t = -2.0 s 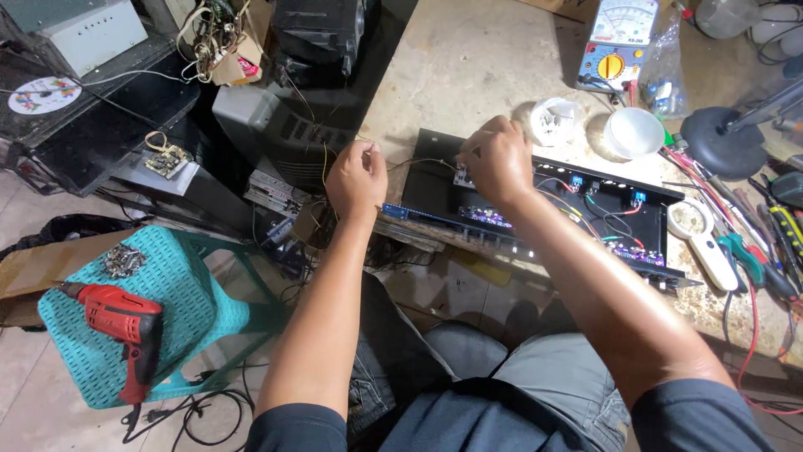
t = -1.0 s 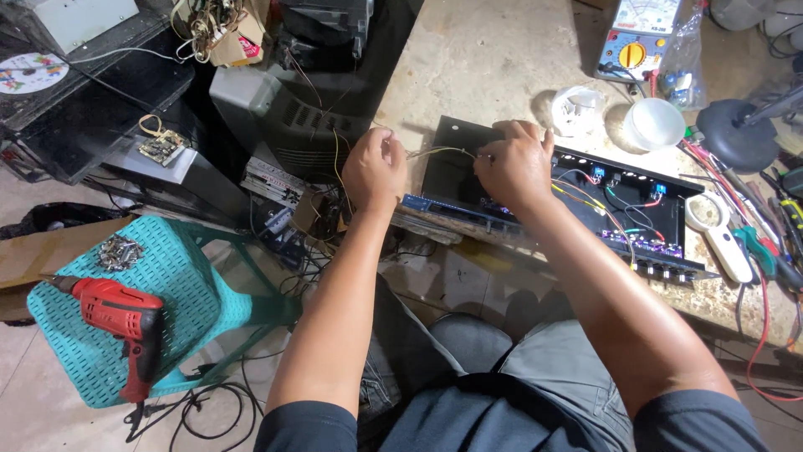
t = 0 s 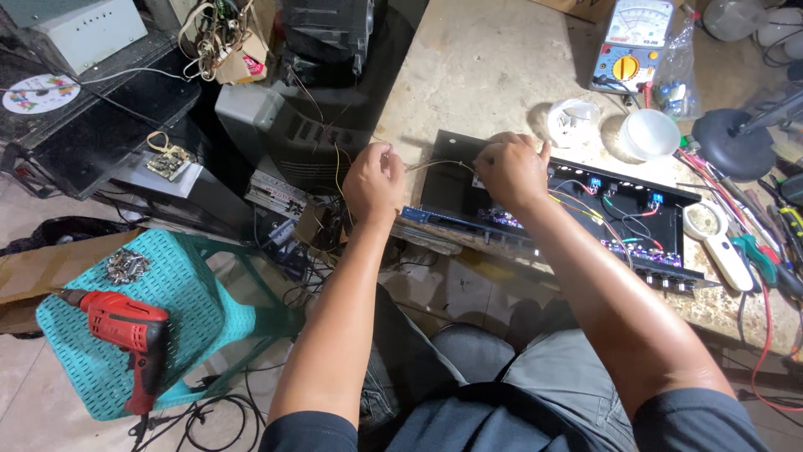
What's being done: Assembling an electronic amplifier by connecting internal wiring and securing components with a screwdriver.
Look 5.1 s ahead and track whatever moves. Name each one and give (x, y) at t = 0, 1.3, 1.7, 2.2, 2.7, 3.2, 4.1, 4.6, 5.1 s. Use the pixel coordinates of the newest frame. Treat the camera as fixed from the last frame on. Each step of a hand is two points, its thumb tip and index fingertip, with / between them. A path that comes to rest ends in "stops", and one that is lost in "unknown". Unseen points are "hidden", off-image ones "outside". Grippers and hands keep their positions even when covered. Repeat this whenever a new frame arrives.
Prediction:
right hand: (479, 165)/(480, 162) (480, 168)/(482, 163) (482, 167)/(484, 164) (482, 155)/(484, 156) (479, 166)/(484, 164) (475, 140)/(480, 155) (473, 165)/(484, 155) (479, 161)/(482, 156) (487, 160)/(486, 156)

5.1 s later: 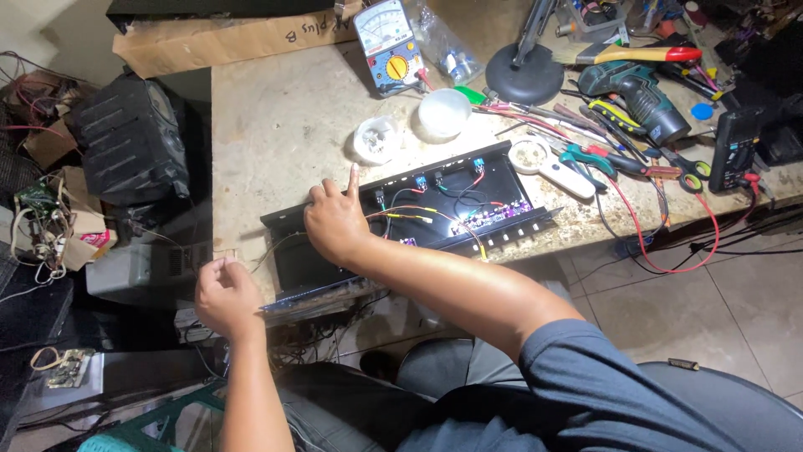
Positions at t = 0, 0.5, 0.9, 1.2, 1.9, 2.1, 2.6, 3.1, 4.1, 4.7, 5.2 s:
teal-handled long-nose pliers: (583, 157) (583, 157) (578, 158) (582, 157) (648, 140) (634, 151) (334, 189) (302, 203) (305, 204) (303, 205) (317, 208)
left hand: (229, 264)/(228, 265) (229, 265)/(227, 265) (227, 269)/(223, 267) (223, 269)/(221, 268) (220, 274)/(223, 274) stops
right hand: (315, 217)/(317, 212) (352, 199)/(345, 190) (601, 172)/(588, 154) (593, 170)/(590, 153) (651, 134)/(641, 153) (655, 175)/(637, 159) (360, 190)/(358, 174) (316, 171)/(307, 178) (315, 172)/(309, 184) (313, 177)/(307, 186) (318, 217)/(327, 197)

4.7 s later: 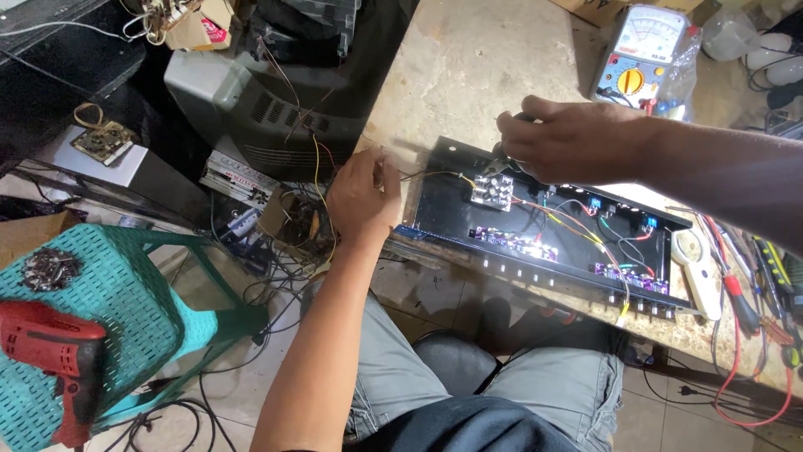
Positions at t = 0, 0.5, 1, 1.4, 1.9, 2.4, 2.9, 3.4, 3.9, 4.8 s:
teal-handled long-nose pliers: (504, 153) (512, 165) (519, 155) (516, 160) (506, 163) (513, 154) (503, 157) (503, 157) (505, 158) (551, 194)
right hand: (557, 137)/(541, 141) (521, 177)/(548, 164) (522, 174)/(559, 146) (525, 171)/(557, 159) (501, 163)/(539, 165) (545, 154)/(555, 145) (557, 149)/(538, 146) (566, 142)/(538, 145) (558, 151)/(547, 152) (598, 190)/(609, 198)

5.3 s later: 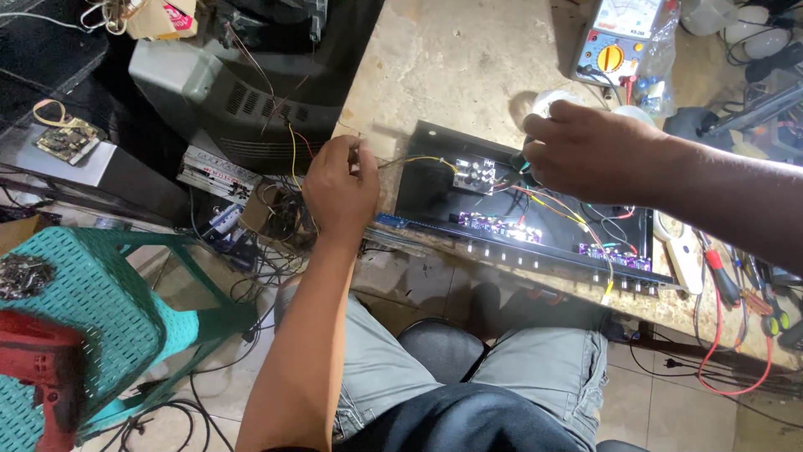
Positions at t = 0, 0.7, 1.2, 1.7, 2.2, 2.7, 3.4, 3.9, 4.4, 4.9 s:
right hand: (567, 157)/(567, 165) (566, 162)/(571, 171) (568, 163)/(572, 162) (522, 187)/(592, 179) (570, 168)/(576, 171) (567, 159)/(575, 172) (568, 160)/(563, 166) (547, 192)/(579, 186) (578, 169)/(588, 172) (576, 163)/(571, 161)

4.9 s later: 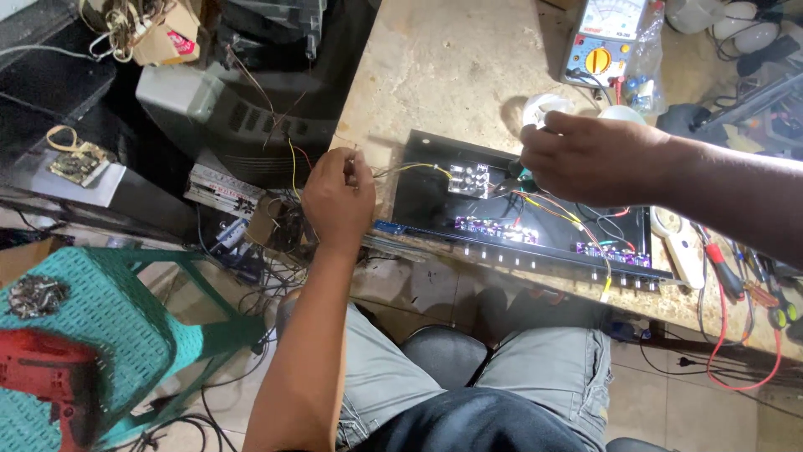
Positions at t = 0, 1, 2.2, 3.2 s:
right hand: (565, 164)/(560, 162) (562, 167)/(554, 163) (555, 190)/(569, 179) (554, 176)/(557, 170)

